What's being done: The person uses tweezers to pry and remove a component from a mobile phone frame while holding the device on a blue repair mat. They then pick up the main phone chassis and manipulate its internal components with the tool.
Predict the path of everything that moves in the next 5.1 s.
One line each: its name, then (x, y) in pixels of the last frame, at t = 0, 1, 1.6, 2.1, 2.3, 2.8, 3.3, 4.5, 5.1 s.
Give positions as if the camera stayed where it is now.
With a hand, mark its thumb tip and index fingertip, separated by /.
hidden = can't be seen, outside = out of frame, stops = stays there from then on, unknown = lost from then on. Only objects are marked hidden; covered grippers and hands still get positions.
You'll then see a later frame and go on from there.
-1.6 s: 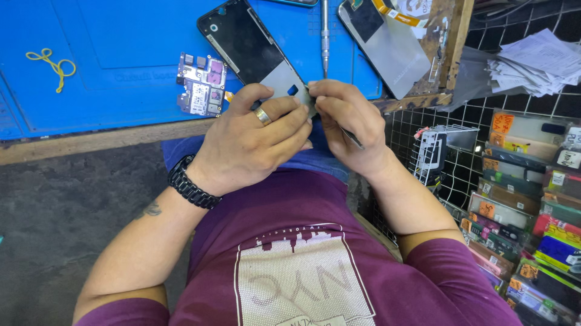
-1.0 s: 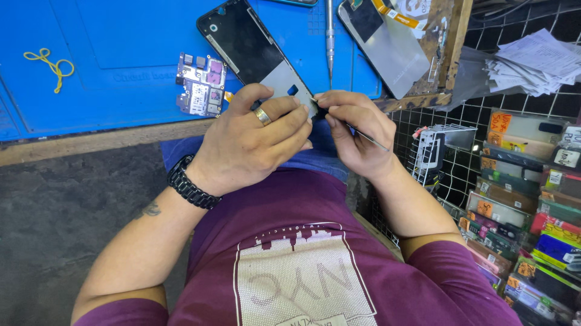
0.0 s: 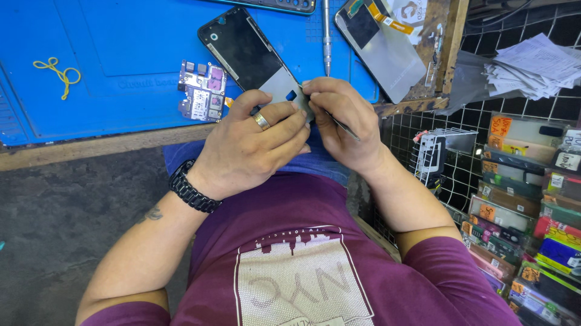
metal tweezers: (334, 119) (332, 118) (327, 113) (327, 112) (332, 118) (335, 114) (335, 100) (319, 100) (328, 118)
right hand: (310, 101)/(316, 96) (311, 102)/(310, 95) (307, 97)/(308, 91) (309, 97)/(308, 90) (311, 101)/(310, 95) (315, 99)/(316, 95) (311, 94)/(314, 86) (299, 87)/(306, 78) (309, 97)/(313, 89)

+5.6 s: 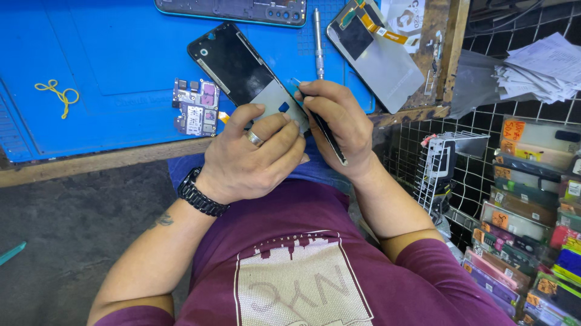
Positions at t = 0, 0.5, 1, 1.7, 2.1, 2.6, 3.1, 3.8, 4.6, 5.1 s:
metal tweezers: (321, 124) (331, 123) (327, 125) (335, 120) (331, 119) (328, 121) (331, 120) (340, 116) (324, 111) (312, 105)
right hand: (303, 106)/(308, 99) (305, 106)/(311, 100) (301, 109)/(310, 102) (309, 104)/(317, 100) (305, 108)/(314, 103) (302, 111)/(312, 103) (305, 107)/(312, 103) (310, 105)/(319, 102) (304, 103)/(308, 99) (298, 98)/(297, 91)

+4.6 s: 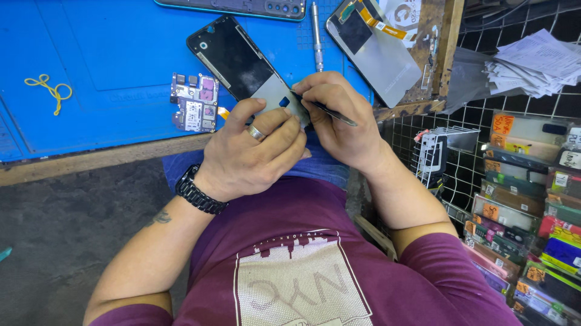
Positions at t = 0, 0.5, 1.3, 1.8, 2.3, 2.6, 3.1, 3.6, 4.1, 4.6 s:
metal tweezers: (324, 109) (311, 103) (307, 97) (296, 91) (294, 89) (299, 93) (303, 96) (294, 85) (286, 77) (298, 86)
right hand: (303, 101)/(308, 96) (297, 96)/(296, 89) (287, 86)/(287, 77) (274, 78)/(273, 67) (273, 74)/(274, 67) (281, 83)/(283, 77) (284, 85)/(285, 79) (271, 73)/(272, 65) (264, 64)/(261, 54) (278, 76)/(281, 68)

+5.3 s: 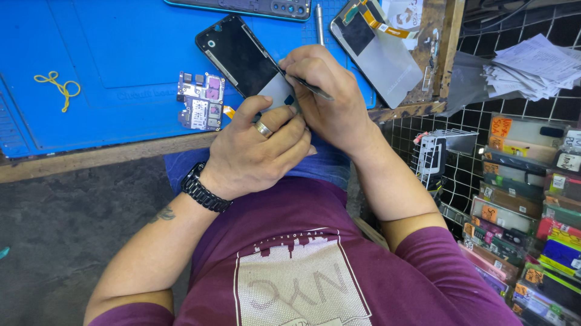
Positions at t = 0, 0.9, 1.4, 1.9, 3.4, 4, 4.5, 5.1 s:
metal tweezers: (307, 84) (301, 79) (297, 81) (295, 83) (296, 94) stops
phone circuit board: (200, 101) (200, 101) (210, 96) (215, 93) (215, 98) stops
left hand: (312, 147)/(305, 135) (310, 148)/(303, 136) (315, 153)/(304, 149) (319, 158)/(307, 149) (324, 156)/(303, 150) stops
right hand: (276, 68)/(279, 57) (283, 74)/(283, 61) (278, 75)/(277, 62) (283, 77)/(280, 66) (288, 86)/(280, 71) (284, 87)/(281, 73) (284, 85)/(280, 73) (283, 82)/(281, 73)

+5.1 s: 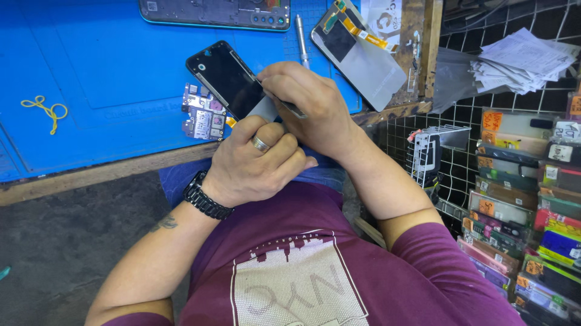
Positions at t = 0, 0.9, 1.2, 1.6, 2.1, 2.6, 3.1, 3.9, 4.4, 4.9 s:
metal tweezers: (285, 102) (284, 99) (284, 103) (280, 99) (411, 84) (338, 122) (310, 109) (384, 158) (370, 121) (321, 99)
right hand: (269, 92)/(267, 83) (271, 90)/(267, 82) (274, 95)/(267, 82) (269, 94)/(264, 82) (374, 81)/(391, 70) (324, 101)/(319, 91) (316, 103)/(300, 92) (361, 158)/(361, 143) (347, 115)/(345, 104) (302, 102)/(296, 68)

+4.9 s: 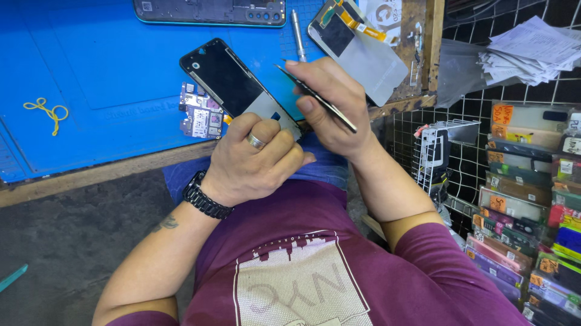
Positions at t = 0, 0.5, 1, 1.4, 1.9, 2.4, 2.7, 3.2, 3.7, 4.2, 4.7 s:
metal tweezers: (318, 98) (313, 93) (324, 81) (304, 98) (309, 100) (308, 101) (309, 102) (312, 98) (296, 121) (301, 119) (313, 112)
right hand: (298, 101)/(292, 67) (291, 95)/(296, 78) (300, 83)/(304, 68) (281, 94)/(283, 84) (287, 99)/(290, 91) (284, 99)/(288, 93) (284, 98)/(287, 91) (289, 97)/(292, 89) (276, 118)/(262, 90) (282, 102)/(269, 76) (287, 102)/(285, 72)

